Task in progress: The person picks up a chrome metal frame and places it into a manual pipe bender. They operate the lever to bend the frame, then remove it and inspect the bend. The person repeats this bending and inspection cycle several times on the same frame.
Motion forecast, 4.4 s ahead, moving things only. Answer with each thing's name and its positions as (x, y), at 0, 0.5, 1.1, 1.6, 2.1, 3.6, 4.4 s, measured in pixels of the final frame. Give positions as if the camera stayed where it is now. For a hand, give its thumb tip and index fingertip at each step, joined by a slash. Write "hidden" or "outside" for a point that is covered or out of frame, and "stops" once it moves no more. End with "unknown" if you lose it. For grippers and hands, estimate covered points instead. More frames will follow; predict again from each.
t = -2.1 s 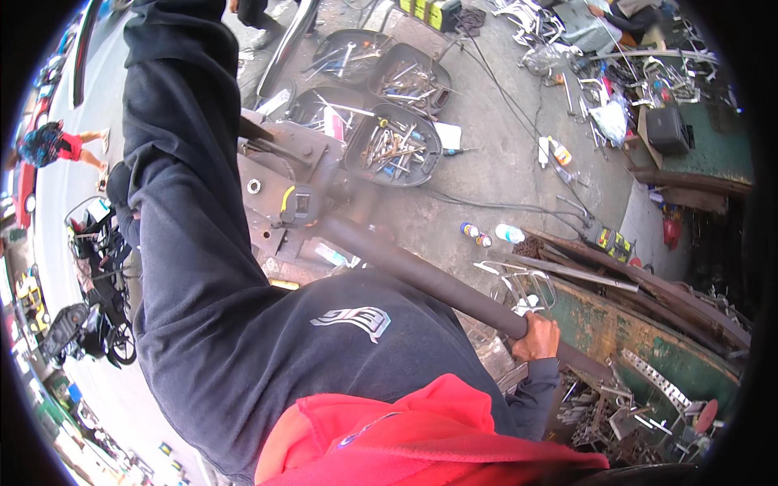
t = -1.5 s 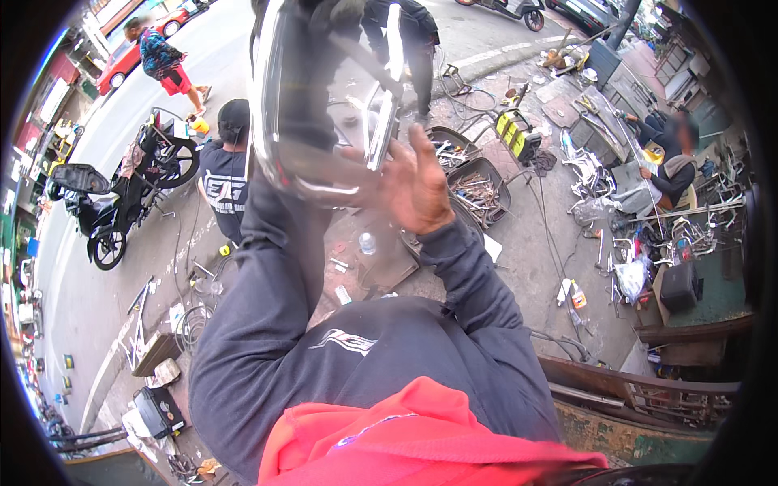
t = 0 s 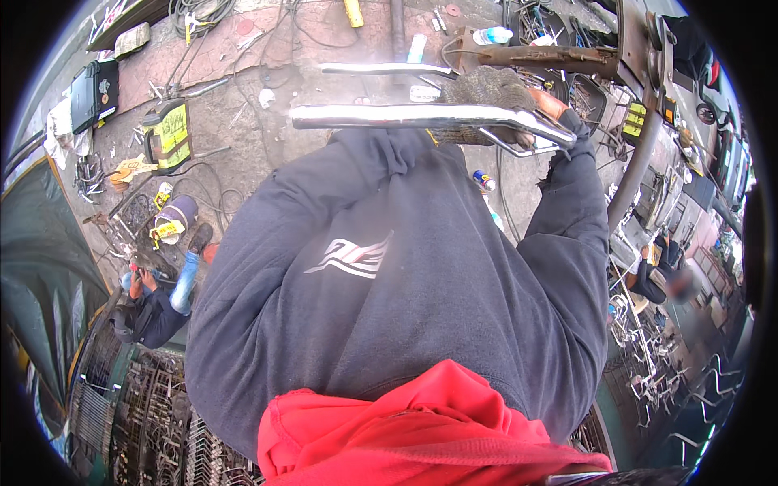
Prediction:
chrome metal frame: (450, 118) (451, 119) (473, 110) (460, 60) (637, 39) (675, 84) (646, 61)
left hand: (484, 145)/(500, 125) (484, 144)/(500, 124) (490, 132)/(505, 114) (512, 92)/(529, 81) (637, 15)/(666, 21) (573, 20)/(574, 15) (627, 27)/(615, 10)
right hand: (519, 96)/(508, 99) (521, 111)/(511, 109) (528, 147)/(520, 136) (543, 113)/(519, 98) (696, 80)/(674, 42) (696, 108)/(694, 102) (655, 71)/(649, 60)

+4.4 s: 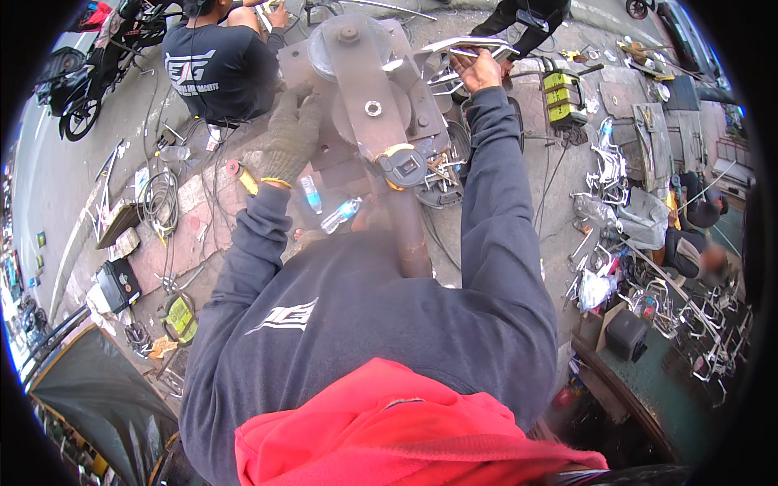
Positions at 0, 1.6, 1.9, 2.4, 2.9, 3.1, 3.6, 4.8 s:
chrome metal frame: (459, 47) (427, 65) (424, 66) (423, 75) (424, 76) (416, 69) (445, 74) hidden
long rusty pipe bender lever: (411, 237) (411, 237) (411, 237) (411, 237) (411, 237) (411, 237) (437, 276) (364, 353)
left hand: (317, 99)/(307, 87) (308, 110)/(300, 90) (322, 110)/(317, 100) (329, 119)/(321, 98) (328, 120)/(321, 101) (328, 112)/(321, 93) (328, 86)/(328, 77) (372, 411)/(376, 384)
right hand: (478, 47)/(464, 41) (459, 68)/(441, 69) (462, 73)/(442, 73) (472, 85)/(452, 85) (481, 85)/(457, 85) (514, 134)/(497, 127) (456, 382)/(445, 388) (368, 396)/(387, 400)

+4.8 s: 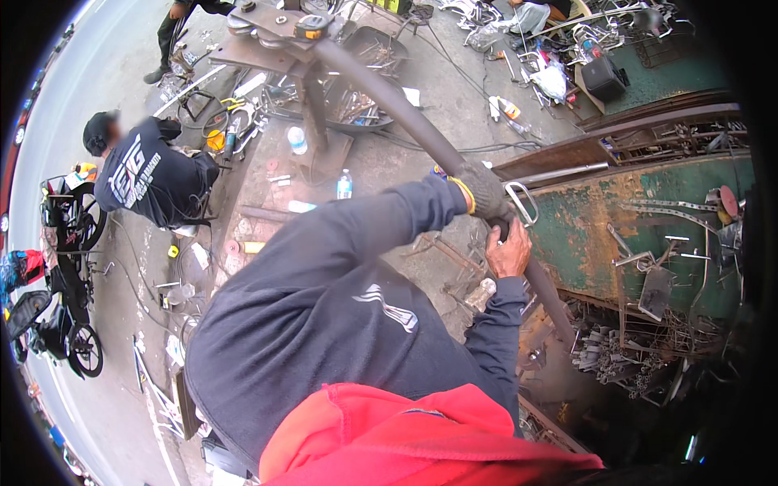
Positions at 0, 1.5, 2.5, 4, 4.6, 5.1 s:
chrome metal frame: hidden hidden hidden hidden (301, 21) (322, 24)
long rusty pipe bender lever: (440, 148) (479, 216) (440, 223) (453, 127) (342, 7) (346, 28)
left hand: (512, 216)/(487, 201) (542, 306)/(533, 291) (502, 335)/(503, 324) (253, 215)/(244, 207) (348, 24)/(342, 9) (356, 24)/(344, 11)
right hand: (498, 233)/(514, 222) (531, 320)/(550, 309) (500, 351)/(516, 345) (482, 184)/(512, 152) outside outside

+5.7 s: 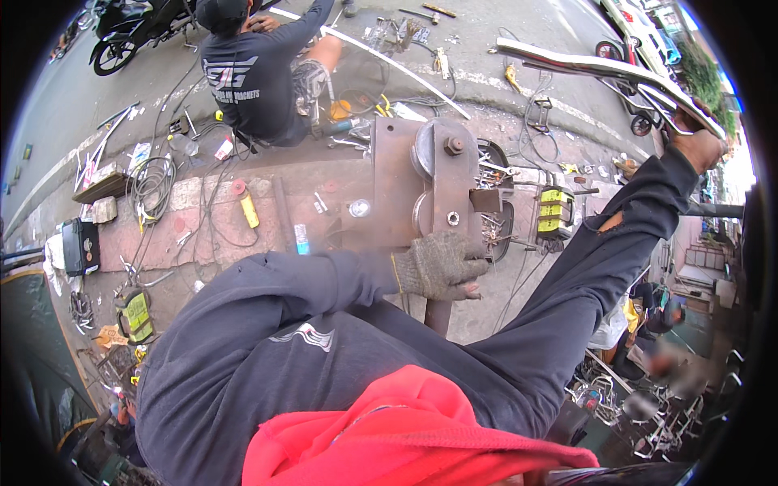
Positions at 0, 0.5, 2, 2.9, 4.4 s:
chrome metal frame: (614, 70) (286, 62) (248, 280) (218, 304) (518, 170)
long rusty pipe bender lever: (438, 316) hidden (432, 340) stops
left hand: (468, 288)/(482, 268) (323, 228)/(289, 164) (250, 314)/(241, 289) (237, 317)/(231, 292) (478, 198)/(486, 166)
right hand: (709, 123)/(695, 97) (654, 137)/(575, 17) (274, 220)/(293, 199) (297, 270)/(274, 258) (714, 182)/(693, 148)

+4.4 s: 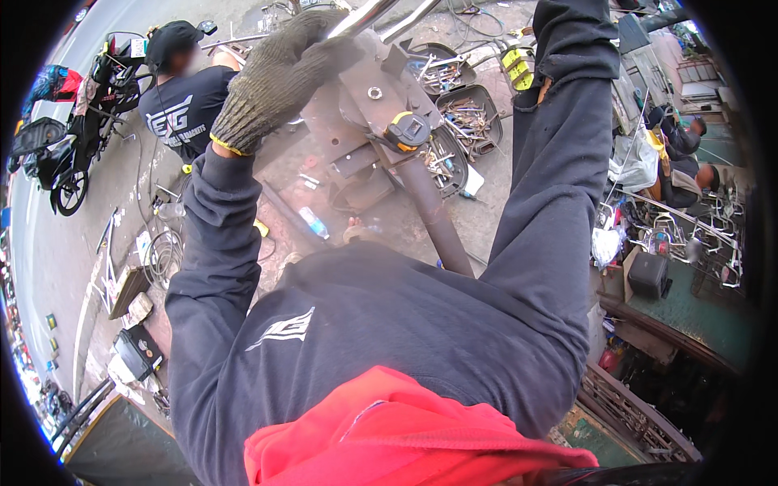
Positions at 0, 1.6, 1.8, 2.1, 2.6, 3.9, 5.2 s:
chrome metal frame: (377, 12) (423, 38) (417, 30) outside (388, 50) (398, 32) hidden
long rusty pipe bender lever: (438, 225) (438, 225) (438, 225) (438, 225) (438, 225) (438, 225) (421, 293)

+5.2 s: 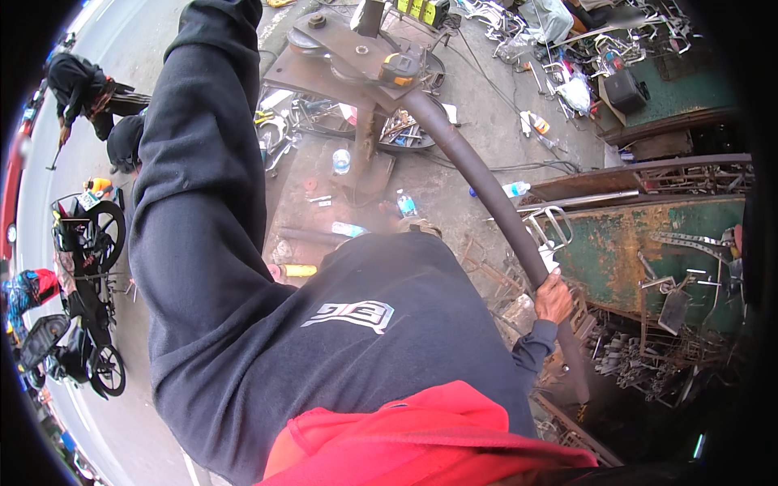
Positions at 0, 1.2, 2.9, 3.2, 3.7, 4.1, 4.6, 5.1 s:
long rusty pipe bender lever: (492, 197) (505, 193) (505, 199) (513, 217) (533, 252) (545, 278) (500, 244) (520, 258)
left hand: outside outside (559, 298)/(544, 282) (562, 288)/(543, 268) (572, 346)/(563, 330) (574, 365)/(567, 349) (549, 359)/(551, 350) (547, 388)/(548, 377)
right hand: (553, 270)/(550, 282) (559, 253)/(557, 258) (558, 308)/(567, 302) (559, 355)/(574, 347) (563, 353)/(577, 346) (562, 368)/(582, 358) (545, 376)/(560, 369) (537, 401)/(557, 391)

